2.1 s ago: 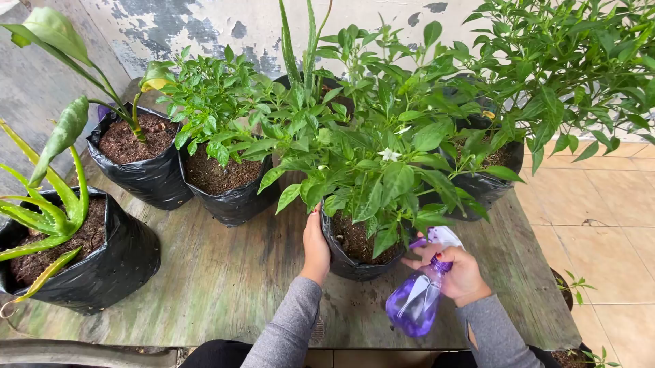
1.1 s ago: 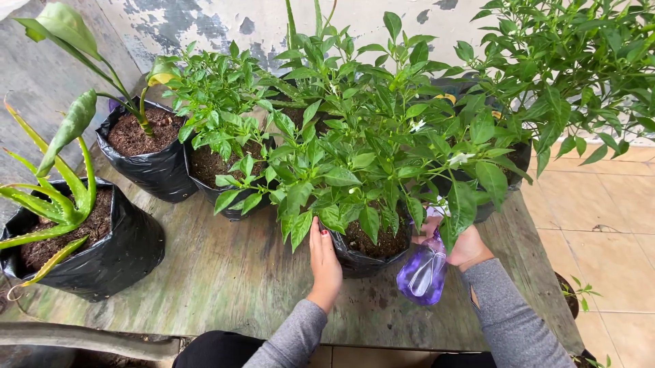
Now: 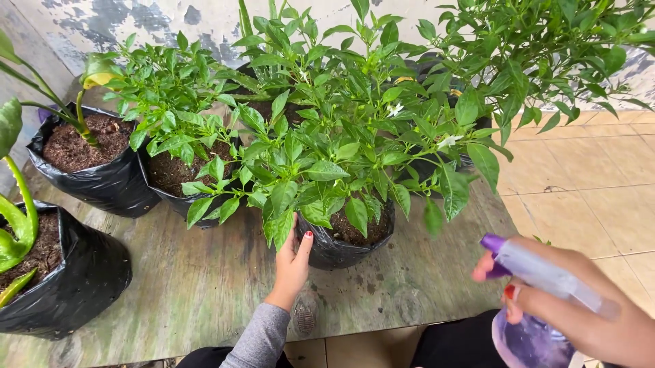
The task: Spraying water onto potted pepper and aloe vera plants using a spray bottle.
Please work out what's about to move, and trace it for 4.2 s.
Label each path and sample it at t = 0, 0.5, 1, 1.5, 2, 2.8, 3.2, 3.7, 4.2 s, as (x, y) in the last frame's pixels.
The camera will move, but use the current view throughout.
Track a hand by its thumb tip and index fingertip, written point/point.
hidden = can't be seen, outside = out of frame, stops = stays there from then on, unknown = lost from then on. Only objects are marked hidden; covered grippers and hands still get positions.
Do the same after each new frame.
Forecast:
purple spray bottle: (534, 319) (547, 314) (524, 306) (502, 304) (499, 308) (499, 307) (535, 288) (610, 260) (567, 282)
left hand: (309, 236)/(295, 215) (311, 235)/(297, 216) (313, 235)/(308, 222) (313, 235)/(309, 224) (314, 235)/(306, 219) (315, 235)/(309, 224) (315, 234)/(310, 223) (316, 230)/(310, 217) (316, 230)/(306, 214)
right hand: (519, 302)/(495, 274) (512, 284)/(487, 259) (491, 275)/(468, 256) (477, 269)/(450, 243) (477, 275)/(450, 255) (473, 273)/(453, 254) (541, 264)/(503, 227) (637, 231)/(595, 192) (546, 250)/(517, 224)

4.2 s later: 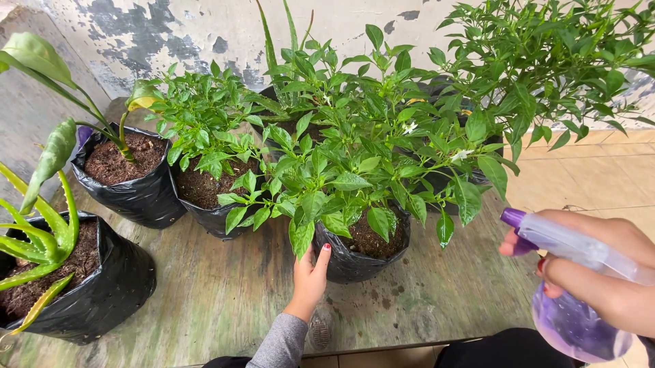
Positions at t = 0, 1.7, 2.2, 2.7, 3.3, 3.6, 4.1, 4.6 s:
purple spray bottle: (578, 302) (618, 219) hidden hidden (584, 277) (563, 298) (506, 321) (477, 316)
right hand: (556, 269)/(526, 244) (633, 171)/(582, 147) unknown

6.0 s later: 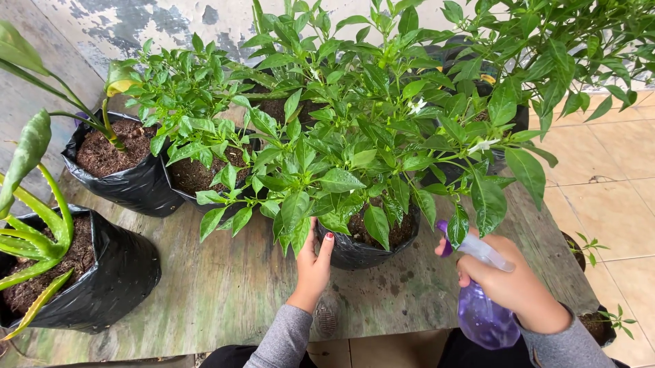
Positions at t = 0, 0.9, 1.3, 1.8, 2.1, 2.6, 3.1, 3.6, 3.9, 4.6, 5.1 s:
purple spray bottle: (485, 298) (456, 302) (393, 323) (365, 315) (360, 307) (362, 310) (391, 291) (410, 257) (411, 247) (484, 270) (631, 218)
flowering pepper plant in black bag: (366, 177) (366, 177) (366, 177) (366, 177) (366, 177) (361, 173) (362, 169) (355, 169) (352, 170) (364, 167) (364, 167)
left hand: (330, 237)/(314, 217) (329, 237)/(316, 219) (301, 226)/(307, 218) (312, 193)/(316, 191) (311, 194)/(315, 190) (308, 211)/(313, 203) (309, 206)/(315, 197) (315, 207)/(301, 191) (314, 220)/(307, 205) (330, 234)/(314, 205) (330, 230)/(305, 197)
right hand: (465, 260)/(442, 250) (456, 271)/(435, 253) (415, 299)/(418, 250) (378, 305)/(399, 251) (370, 301)/(389, 249) (376, 296)/(388, 248) (406, 255)/(397, 219) (420, 211)/(400, 203) (413, 194)/(399, 197) (476, 240)/(451, 214) outside/(628, 128)

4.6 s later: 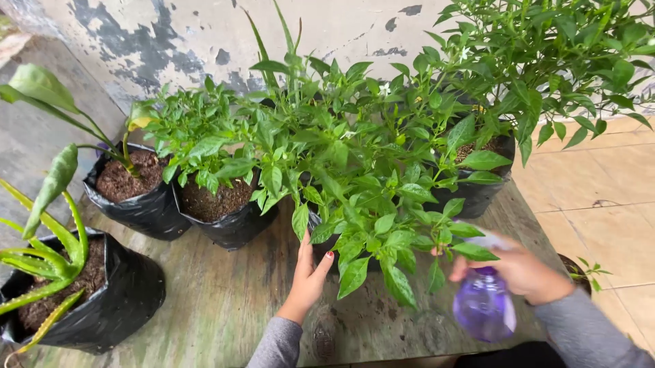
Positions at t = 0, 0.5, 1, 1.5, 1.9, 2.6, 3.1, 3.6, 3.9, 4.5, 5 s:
purple spray bottle: (482, 289) (630, 235) (618, 215) (626, 207) (635, 217) (636, 287) (607, 285) (624, 269) (545, 272) (525, 277) (564, 263)
right hand: (473, 259)/(448, 233) (654, 190)/(616, 146) (630, 162)/(588, 143) (636, 152)/(583, 108) (648, 185)/(590, 166) (611, 248)/(575, 228) (599, 249)/(555, 223) (633, 232)/(581, 205) (527, 228)/(495, 196) (500, 232)/(477, 216) (545, 228)/(512, 207)

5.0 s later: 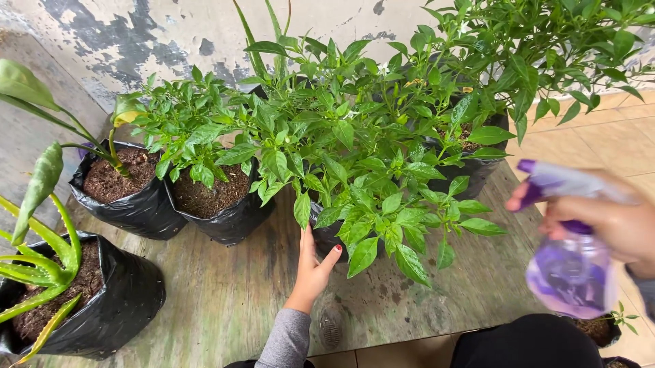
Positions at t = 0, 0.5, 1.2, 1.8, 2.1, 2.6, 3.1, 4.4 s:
purple spray bottle: (571, 250) (626, 205) (609, 221) (609, 250) (620, 242) (622, 261) (625, 210) (534, 253)
right hand: (552, 216)/(517, 196) (642, 171)/(594, 143) (632, 190)/(570, 159) (605, 223)/(552, 198) (642, 206)/(593, 178) (631, 224)/(586, 198) (645, 171)/(601, 143) (516, 212)/(487, 199)

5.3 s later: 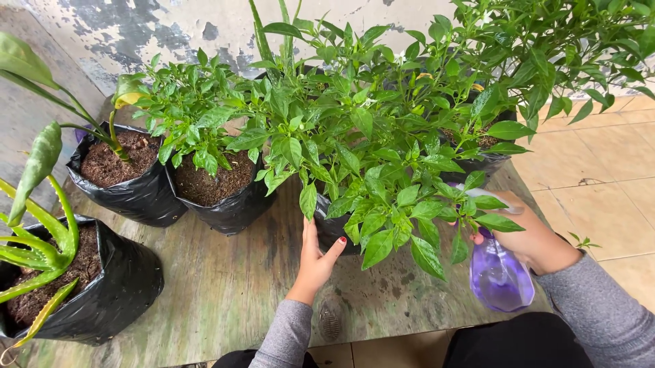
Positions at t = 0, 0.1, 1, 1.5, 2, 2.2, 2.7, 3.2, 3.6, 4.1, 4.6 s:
purple spray bottle: (498, 261) (494, 254) (514, 249) (595, 218) (592, 211) (581, 217) (431, 284) (376, 312) (371, 302) (392, 278) (421, 273)
flowering pepper plant in black bag: (374, 174) (374, 174) (374, 174) (374, 174) (374, 174) (374, 174) (374, 174) (362, 170) (354, 174) (348, 176) (358, 179)
left hand: (343, 240)/(312, 209) (342, 239)/(311, 210) (343, 238)/(310, 211) (343, 238)/(310, 210) (343, 239)/(311, 211) (344, 238)/(311, 209) (299, 205)/(302, 192) (292, 181)/(306, 177) (289, 190)/(304, 183) (292, 218)/(302, 208) (305, 233)/(308, 215)
right hand: (467, 206)/(450, 215) (468, 207)/(451, 210) (511, 210)/(493, 193) (605, 186)/(570, 167) (603, 181)/(565, 156) (587, 188)/(551, 167) (468, 234)/(458, 211) (399, 274)/(395, 247) (394, 259)/(390, 243) (411, 239)/(403, 228) (433, 234)/(418, 207)

